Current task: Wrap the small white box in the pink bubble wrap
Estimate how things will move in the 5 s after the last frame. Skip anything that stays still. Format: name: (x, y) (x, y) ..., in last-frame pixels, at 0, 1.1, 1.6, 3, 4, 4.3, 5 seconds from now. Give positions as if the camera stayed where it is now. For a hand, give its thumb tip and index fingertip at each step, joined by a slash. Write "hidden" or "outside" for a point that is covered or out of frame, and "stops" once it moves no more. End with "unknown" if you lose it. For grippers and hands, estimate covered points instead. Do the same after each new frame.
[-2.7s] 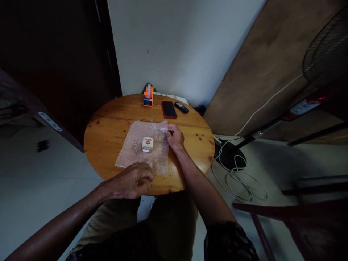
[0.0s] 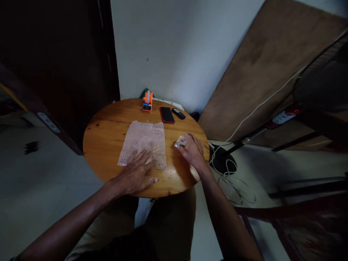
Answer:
small white box with red logo: (181, 143) (147, 144) (147, 143) (147, 143) (149, 150) (150, 151) (145, 152)
pink bubble wrap sheet: (144, 145) (144, 145) (144, 148) (143, 137) (148, 141) stops
left hand: (154, 178)/(156, 161) (157, 183)/(157, 165) (139, 170)/(144, 160) (142, 149)/(143, 151) (147, 147)/(145, 149) (147, 146)/(145, 149) (149, 146)/(149, 144)
right hand: (179, 146)/(181, 135) (150, 148)/(148, 138) (153, 147)/(151, 140) (154, 155)/(153, 152) (154, 148)/(157, 150) (155, 148)/(157, 150) (149, 154)/(146, 151)

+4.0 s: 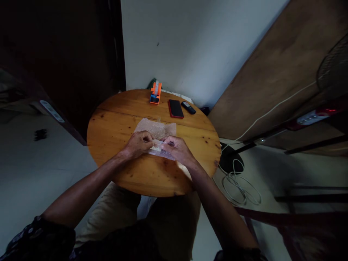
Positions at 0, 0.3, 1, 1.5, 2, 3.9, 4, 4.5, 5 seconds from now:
small white box with red logo: (156, 147) (156, 148) (152, 149) (146, 148) (145, 148) (158, 151) (159, 151) hidden hidden
left hand: (154, 143)/(151, 145) (153, 143)/(151, 145) (155, 143)/(156, 140) (138, 140)/(141, 134) (136, 144)/(135, 145) (155, 150)/(156, 150) (156, 150)/(156, 149) (156, 149)/(159, 147) (155, 146)/(156, 141)
right hand: (161, 146)/(163, 147) (162, 145)/(164, 147) (156, 152)/(152, 148) (152, 151)/(149, 146) (150, 151)/(149, 145) (168, 145)/(171, 136) (166, 143)/(170, 134) (161, 144)/(162, 136) (159, 150)/(156, 130)

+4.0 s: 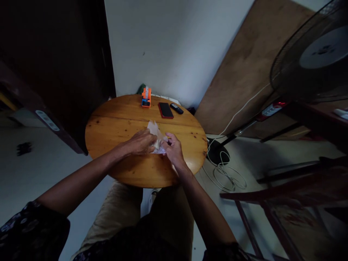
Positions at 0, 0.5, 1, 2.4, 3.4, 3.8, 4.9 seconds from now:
pink bubble wrap sheet: (156, 139) (154, 138) (153, 136) (154, 137) (154, 134) (154, 145) (153, 148)
left hand: (153, 148)/(153, 146) (153, 147)/(156, 145) (152, 144)/(152, 139) (152, 145)/(157, 144) (151, 145)/(155, 143) (150, 144)/(149, 132) (152, 147)/(150, 146)
right hand: (161, 140)/(163, 133) (157, 141)/(157, 135) (155, 147)/(151, 130) (159, 135)/(162, 130) (154, 131)/(155, 128) (157, 145)/(155, 144) (155, 145)/(153, 146)

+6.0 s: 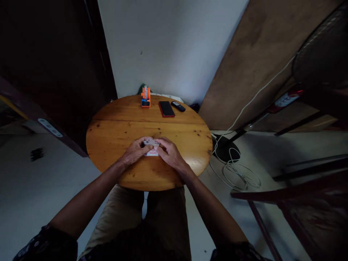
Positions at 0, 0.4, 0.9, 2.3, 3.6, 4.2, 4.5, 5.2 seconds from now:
small white box with red logo: (153, 151) (153, 150) (152, 149) (150, 148) (150, 145) stops
left hand: (154, 146)/(153, 141) (155, 146)/(155, 140) (154, 145)/(154, 138) (151, 143)/(151, 134) (137, 137)/(137, 133) (139, 139)/(140, 136) (140, 139)/(141, 136) (148, 142)/(147, 136)
right hand: (155, 147)/(151, 141) (155, 144)/(153, 137) (153, 135)/(151, 138) (153, 140)/(148, 140) (165, 162)/(161, 161) (164, 161)/(160, 161) (164, 160)/(160, 160) (154, 142)/(155, 137)

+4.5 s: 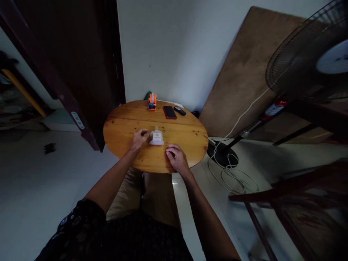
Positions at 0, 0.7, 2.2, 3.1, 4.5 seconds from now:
left hand: (148, 134)/(149, 132) (155, 136)/(154, 132) (155, 136)/(152, 130) (152, 135)/(153, 134) (145, 132)/(145, 130)
right hand: (168, 151)/(165, 152) (160, 136)/(160, 133) (156, 130)/(156, 131) (156, 136)/(154, 138) (162, 127)/(163, 132)

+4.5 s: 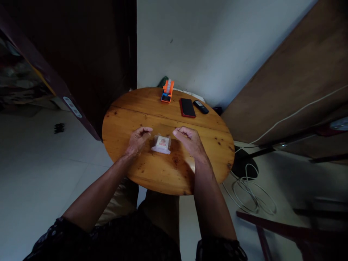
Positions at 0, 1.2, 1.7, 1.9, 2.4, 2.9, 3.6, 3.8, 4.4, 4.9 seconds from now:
small white box with red logo: (162, 144) (163, 144) (165, 147) (165, 147) (165, 148) (162, 152) (163, 147) stops
pink bubble wrap sheet: (162, 145) (163, 144) (167, 143) (167, 144) (169, 141) (164, 143) (167, 135) (166, 136) (163, 134) (166, 136)
left hand: (151, 133)/(151, 131) (163, 145)/(157, 129) (167, 155)/(165, 129) (167, 155)/(167, 132) (167, 154)/(169, 141) (163, 144)/(165, 135) (156, 132)/(156, 124) (158, 136)/(154, 126) (141, 130)/(143, 128) (155, 136)/(158, 127)
right hand: (174, 131)/(175, 137) (168, 133)/(168, 135) (183, 123)/(181, 127) (176, 129)/(177, 125) (180, 124)/(183, 120) (175, 129)/(179, 122) (180, 127)/(180, 131) (179, 127)/(179, 131) (184, 130)/(183, 128) (185, 129)/(182, 128)

